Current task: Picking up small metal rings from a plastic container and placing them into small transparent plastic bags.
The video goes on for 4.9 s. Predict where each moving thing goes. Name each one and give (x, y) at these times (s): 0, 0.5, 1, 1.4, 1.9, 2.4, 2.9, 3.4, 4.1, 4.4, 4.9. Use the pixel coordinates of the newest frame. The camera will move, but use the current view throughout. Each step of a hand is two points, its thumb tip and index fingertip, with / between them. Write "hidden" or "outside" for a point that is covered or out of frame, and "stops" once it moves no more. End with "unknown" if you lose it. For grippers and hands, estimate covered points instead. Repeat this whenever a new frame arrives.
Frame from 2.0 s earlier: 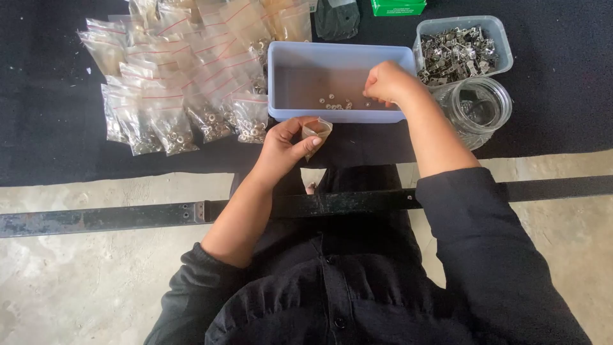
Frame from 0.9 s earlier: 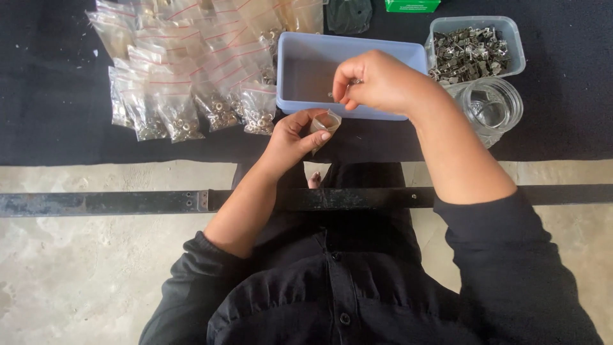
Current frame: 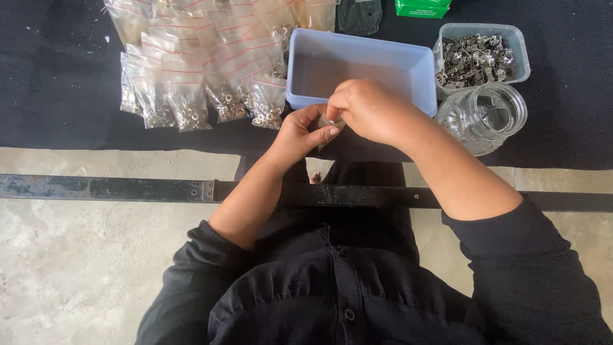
yellowish small zip bag: (328, 128) (328, 128) (332, 124) (333, 161) (330, 168) (223, 105) (229, 102) stops
clear small zip bag of metal parts: (153, 101) (153, 101) (153, 101) (153, 101) (153, 101) (153, 101) (153, 101) (153, 101) (157, 98) (134, 89) (158, 84)
left hand: (343, 136)/(339, 121) (342, 135)/(338, 119) (340, 129)/(337, 112) (350, 162)/(357, 134) (328, 180)/(326, 172) (240, 117)/(223, 119) (219, 111)/(194, 77) (129, 107)/(111, 83) (142, 82)/(136, 81) (116, 81)/(117, 87) (132, 67)/(126, 68)
right hand: (345, 111)/(339, 124) (341, 112)/(326, 121) (358, 118)/(338, 83) (344, 142)/(354, 139) (345, 181)/(355, 159) (362, 174)/(360, 164) (363, 174)/(361, 165) (366, 171)/(360, 164) (363, 169)/(357, 165) stops

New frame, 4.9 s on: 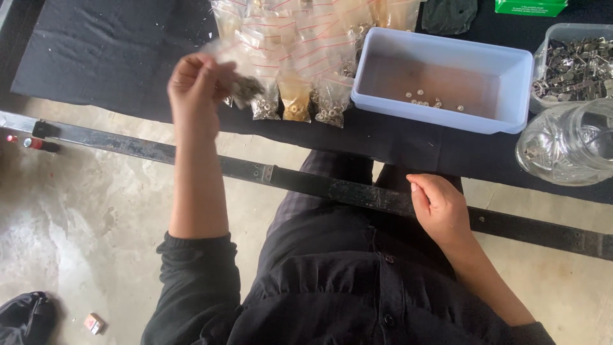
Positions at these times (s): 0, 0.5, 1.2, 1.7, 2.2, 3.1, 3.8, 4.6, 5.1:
clear small zip bag of metal parts: (236, 79) (299, 108) (392, 174) (378, 202) (376, 181) (384, 182) stops
left hand: (218, 63)/(214, 64) (293, 103)/(293, 101) (408, 179)/(401, 168) (379, 205)/(408, 192) (381, 181)/(401, 167) (378, 186)/(398, 174) (381, 188)/(400, 171) (379, 185)/(398, 173) (377, 185)/(398, 172)
right hand: (417, 184)/(410, 178) (418, 174)/(411, 167) (407, 176)/(410, 172) (398, 202)/(395, 201) (398, 181)/(395, 174) (429, 99)/(449, 101) (435, 115)/(430, 106) (463, 46)/(463, 41) (403, 99)/(407, 96)

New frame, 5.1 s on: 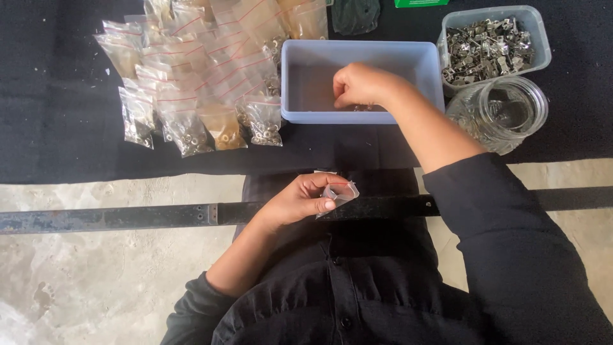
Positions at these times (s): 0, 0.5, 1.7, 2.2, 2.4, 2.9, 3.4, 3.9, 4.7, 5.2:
clear small zip bag of metal parts: (338, 196) (339, 196) (337, 197) (336, 196) (336, 196) (335, 155) (329, 136) (326, 138) stops
bunch of small metal rings: (378, 55) (379, 48) (387, 69) (387, 70) (387, 70) (387, 70) (367, 94) (335, 126) hidden hidden
left hand: (333, 205)/(349, 185) (334, 206)/(350, 187) (333, 205)/(349, 186) (335, 205)/(349, 184) (336, 206)/(349, 184) (336, 161)/(343, 140) (337, 151)/(329, 124) (337, 150)/(321, 127) stops
right hand: (337, 108)/(340, 104) (385, 42)/(384, 36) (380, 57)/(382, 50) (374, 116)/(376, 114) (372, 109)/(374, 109) (387, 52)/(384, 56) (371, 97)/(360, 96) (339, 122)/(330, 133) (339, 127)/(333, 139) (335, 129)/(328, 141)

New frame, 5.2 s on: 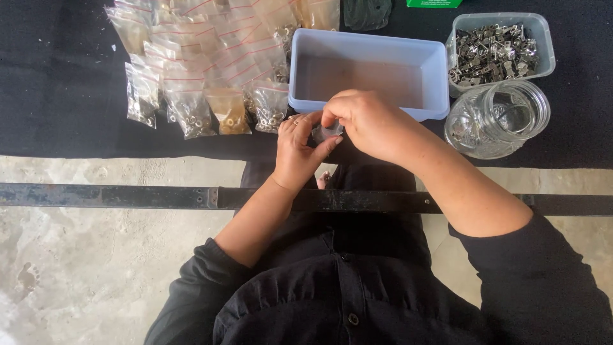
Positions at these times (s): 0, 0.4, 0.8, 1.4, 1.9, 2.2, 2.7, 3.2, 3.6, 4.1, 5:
clear small zip bag of metal parts: (328, 132) (325, 125) (191, 135) (163, 110) stops
clear small zip bag of metal parts: (142, 97) (142, 97) (142, 97) (142, 97) (149, 99) (140, 92) (311, 67) (356, 87) (340, 86) (337, 111) (328, 103)
left hand: (341, 139)/(323, 119) (335, 138)/(319, 117) (183, 129)/(168, 115) (170, 104)/(125, 91) (134, 91)/(127, 87) (119, 84)/(117, 81) (294, 57)/(286, 61) (346, 79)/(344, 76) (345, 87)/(340, 84) (344, 89)/(373, 110) (318, 89)/(353, 81)
right hand: (342, 119)/(334, 131) (345, 112)/(332, 103) (404, 151)/(397, 143) (410, 162)/(402, 159) (410, 159)/(403, 157) (409, 159)/(401, 158) (409, 162)/(399, 158) (383, 73)/(381, 59) (357, 86)/(353, 77) (366, 97)/(358, 95) (392, 75)/(388, 79)

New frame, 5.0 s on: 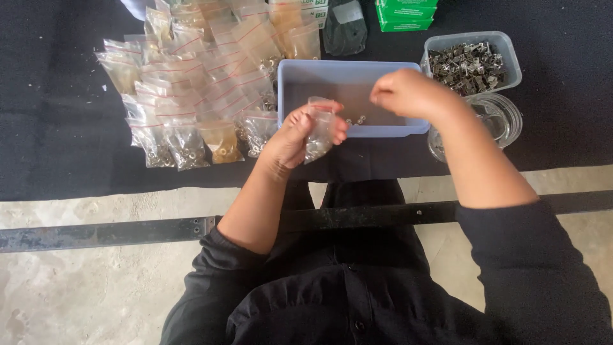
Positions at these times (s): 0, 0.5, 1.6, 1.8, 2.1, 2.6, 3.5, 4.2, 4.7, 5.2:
clear small zip bag of metal parts: (319, 131) (297, 117) (296, 116) (296, 116) (296, 116) (297, 117) stops
left hand: (308, 117)/(340, 106) (277, 101)/(311, 88) (279, 98)/(308, 84) (279, 98)/(309, 86) (279, 100)/(309, 86) (281, 102)/(309, 89) (282, 102)/(313, 89) (286, 105)/(313, 92) stops
right hand: (375, 97)/(372, 101) (358, 128)/(364, 127) (354, 122)/(351, 118) (358, 120)/(353, 120) (364, 114)/(357, 114) (367, 86)/(367, 78) (358, 114)/(360, 108) (363, 76)/(370, 71) (356, 110)/(359, 108) (382, 69)/(379, 65)

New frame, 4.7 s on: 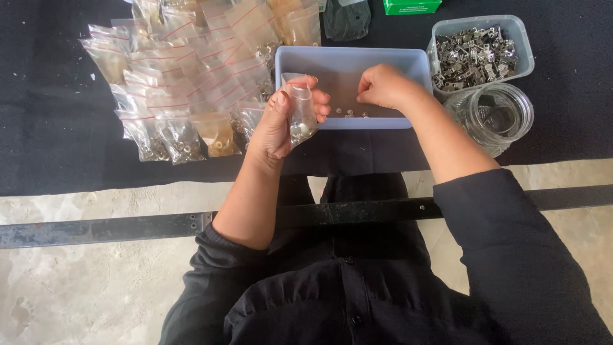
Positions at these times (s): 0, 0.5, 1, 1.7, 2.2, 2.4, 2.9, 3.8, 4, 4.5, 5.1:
clear small zip bag of metal parts: (300, 111) (300, 112) (297, 113) (272, 103) (273, 102) (274, 100) (277, 102) (280, 103) stops
bunch of small metal rings: (381, 74) (382, 70) hidden hidden (372, 82) (373, 74) hidden hidden (375, 88) hidden hidden
left hand: (284, 98)/(314, 83) (283, 98)/(315, 83) (279, 99)/(310, 84) (239, 86)/(275, 67) (245, 86)/(279, 69) (246, 85)/(280, 67) (252, 87)/(285, 72) (254, 88)/(287, 72) stops
right hand: (358, 100)/(361, 98) (386, 56)/(383, 52) (402, 115)/(415, 115) (392, 115)/(388, 120) (368, 69)/(371, 73) (368, 62)/(377, 58) (362, 118)/(370, 120) (355, 103)/(355, 107) (363, 75)/(369, 72) (347, 107)/(345, 100) (350, 97)/(346, 97)

